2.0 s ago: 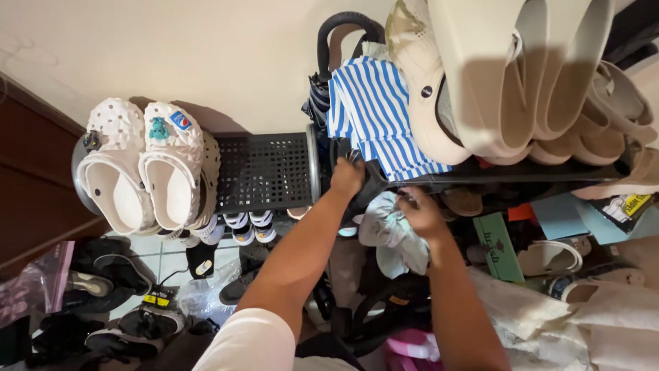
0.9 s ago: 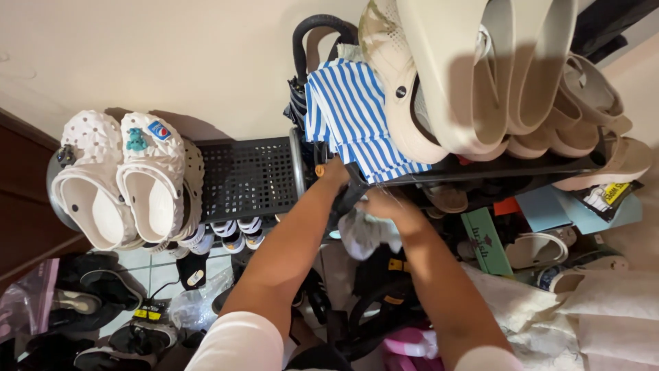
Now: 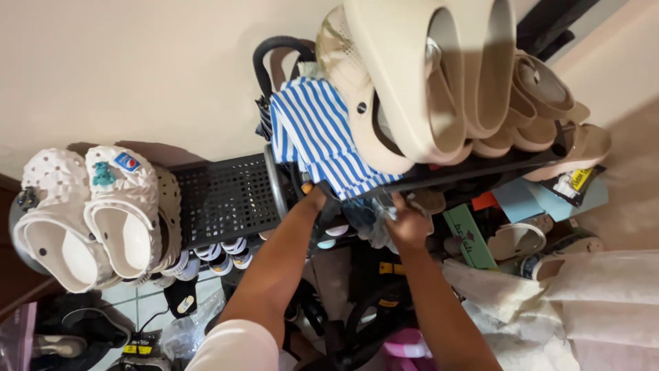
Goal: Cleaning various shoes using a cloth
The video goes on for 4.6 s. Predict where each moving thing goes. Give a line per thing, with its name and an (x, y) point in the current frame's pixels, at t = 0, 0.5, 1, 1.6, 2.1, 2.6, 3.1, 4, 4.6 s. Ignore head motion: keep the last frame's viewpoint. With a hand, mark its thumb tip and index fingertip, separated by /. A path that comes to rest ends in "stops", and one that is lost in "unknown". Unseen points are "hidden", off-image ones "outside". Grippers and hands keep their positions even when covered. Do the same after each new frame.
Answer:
light blue cleaning cloth: (379, 222) (374, 268) (337, 243) (431, 145) (403, 182) (272, 244) (156, 335) (185, 337) (196, 350)
blue and white striped cloth: (319, 134) (319, 134) (323, 109) (288, 81) (300, 79) (337, 86) stops
black clog with orange charm: (317, 196) (311, 184) stops
left hand: (341, 180)/(347, 175) (303, 179)/(311, 183) (306, 96)/(300, 74) (370, 74)/(328, 47) (343, 101)/(325, 76) (191, 222)/(199, 230) (156, 361)/(122, 354) (174, 365)/(175, 343) (110, 365)/(119, 357)
right hand: (385, 210)/(393, 185) (378, 237)/(382, 225) (336, 215)/(337, 203) (442, 102)/(480, 53) (431, 146)/(454, 138) (261, 208)/(265, 193) (164, 296)/(144, 295) (123, 314)/(119, 321) (202, 315)/(200, 313)

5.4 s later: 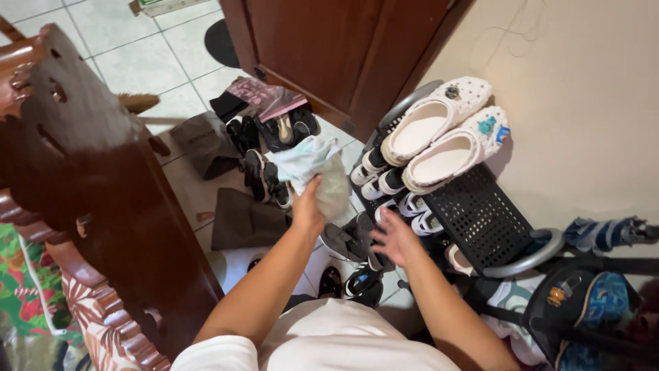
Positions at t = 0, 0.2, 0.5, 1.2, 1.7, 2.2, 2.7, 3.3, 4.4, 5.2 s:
light blue cleaning cloth: (314, 170) (342, 200) (333, 222) (303, 188) (303, 206) (280, 150) (281, 165) (282, 183) (368, 197) (498, 279)
black sandal with white sole: (274, 136) (274, 136) (274, 136) (274, 136) (274, 136) (274, 136) (261, 124) (254, 140) (354, 137) (528, 229)
black sandal with white sole: (303, 129) (303, 129) (303, 129) (303, 129) (303, 129) (303, 129) (303, 129) (277, 146) (380, 152) (580, 260)
left hand: (323, 179)/(325, 173) (316, 188)/(341, 190) (321, 204)/(343, 204) (291, 205)/(300, 207) (265, 206)/(264, 212) (274, 178)/(274, 179) (255, 165)/(254, 163) (260, 183)/(258, 184) (349, 170)/(340, 169) (481, 251)/(505, 245)
right hand: (383, 211)/(379, 210) (367, 191)/(336, 195) (362, 226)/(335, 223) (307, 174)/(308, 170) (295, 199)/(298, 189) (277, 141)/(282, 135) (271, 179)/(266, 167) (278, 177)/(277, 163) (369, 185)/(373, 167) (507, 268)/(523, 257)

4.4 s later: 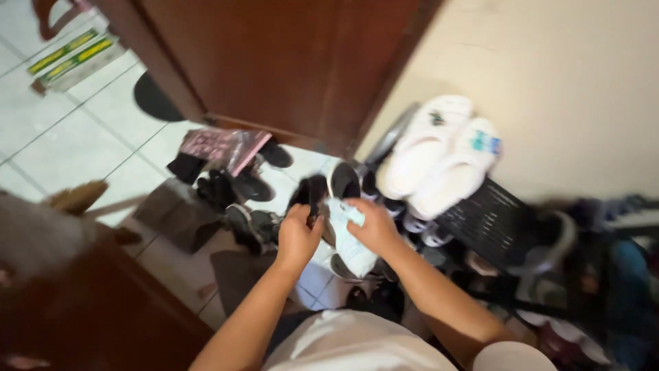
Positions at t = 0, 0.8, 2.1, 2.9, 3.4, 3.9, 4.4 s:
light blue cleaning cloth: (350, 237) (514, 274) (496, 250) (556, 256) (335, 179) (292, 212) (288, 140)
black sandal with white sole: (307, 201) (542, 224) (540, 229) (494, 208) (334, 207) (284, 187) (279, 234)
black sandal with white sole: (346, 191) (602, 244) (500, 257) stops
left hand: (321, 217)/(311, 218) (486, 248)/(508, 234) (476, 230)/(488, 243) (441, 218)/(451, 219) (330, 236)/(331, 220) (291, 226)/(300, 217) (270, 250)/(287, 228)
right hand: (347, 224)/(346, 203) (519, 259)/(531, 242) (498, 278)/(500, 250) (570, 282)/(593, 260) (362, 198)/(335, 190) (318, 236)/(286, 226) (310, 170)/(288, 145)

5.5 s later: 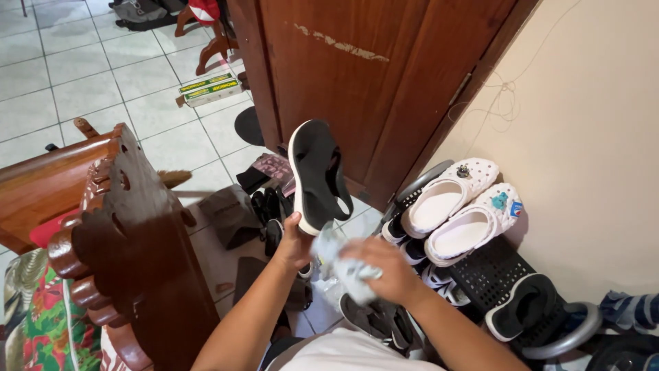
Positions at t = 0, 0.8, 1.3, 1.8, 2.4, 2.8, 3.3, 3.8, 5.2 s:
light blue cleaning cloth: (343, 264) (345, 275) (349, 247) (391, 257) (372, 255) (398, 221) (355, 223) (372, 265) (375, 224)
black sandal with white sole: (317, 177) (300, 164) (312, 162) (350, 190) (362, 223) (337, 213) (350, 198) (330, 231) (314, 218)
left hand: (298, 212)/(324, 204) (275, 205)/(304, 195) (285, 210)/(317, 189) (312, 233)/(345, 220) (341, 225)/(334, 215) (327, 220)/(323, 215) (341, 229)/(328, 206) (316, 228)/(323, 208) (336, 208)/(344, 213)
right hand: (352, 285)/(337, 266) (348, 278)/(333, 262) (362, 262)/(352, 249) (366, 224)/(373, 229) (362, 251)/(371, 243) (389, 234)/(404, 213) (359, 230)/(355, 225) (375, 259)/(367, 248) (391, 242)/(374, 222)

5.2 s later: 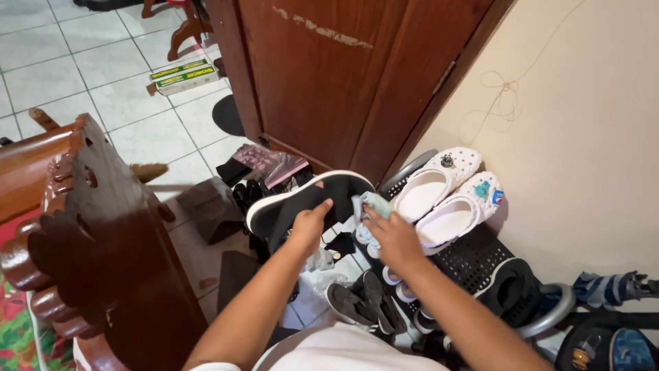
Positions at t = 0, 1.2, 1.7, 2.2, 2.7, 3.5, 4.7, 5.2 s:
light blue cleaning cloth: (369, 216) (411, 215) (454, 274) (523, 346) outside outside outside (501, 283)
black sandal with white sole: (307, 209) (340, 208) (417, 228) (517, 294) (534, 268) (535, 256) stops
black sandal with white sole: (505, 289) (505, 289) (505, 289) (505, 289) (505, 289) (505, 299) (441, 300) (450, 247)
left hand: (330, 200)/(337, 205) (361, 201)/(362, 211) (427, 230)/(426, 243) (461, 329)/(473, 300) (508, 298)/(508, 259) (523, 335)/(523, 324) (480, 245)/(516, 298) (467, 198)/(493, 216)
right hand: (384, 235)/(368, 214) (415, 232)/(417, 200) (452, 267)/(464, 244) (506, 315)/(512, 311) (518, 368)/(523, 359) (502, 351)/(530, 328) outside/(481, 359) (494, 309)/(519, 282)

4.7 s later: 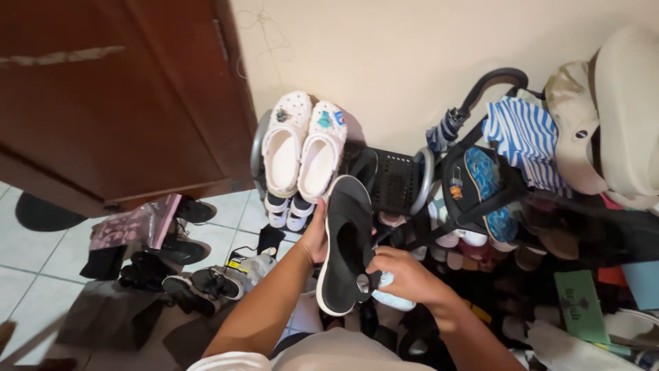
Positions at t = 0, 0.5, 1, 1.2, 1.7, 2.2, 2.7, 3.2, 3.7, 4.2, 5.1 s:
light blue cleaning cloth: (392, 294) (336, 216) (339, 217) (352, 254) (330, 219) (325, 221) (342, 211) (321, 198) (319, 175) (310, 185) (341, 263)
black sandal with white sole: (346, 243) (320, 204) (319, 198) (315, 191) (298, 173) (288, 169) (298, 216) (294, 231) (267, 229) (256, 229) (265, 200)
left hand: (317, 195)/(367, 209) (282, 168)/(314, 165) (291, 168)/(308, 159) (285, 161)/(280, 146) (272, 156)/(252, 150) (236, 163)/(268, 155) (251, 169)/(310, 171) (259, 183)/(300, 183) (205, 187)/(271, 180) (189, 191)/(237, 173) (238, 170)/(244, 163)
right hand: (379, 285)/(372, 272) (347, 236)/(343, 206) (340, 197)/(336, 180) (345, 247)/(337, 234) (348, 246)/(328, 220) (341, 249)/(323, 226) (360, 224)/(349, 206) (340, 217)/(318, 198) (336, 193)/(316, 172) (323, 193)/(305, 173) (340, 257)/(324, 237)

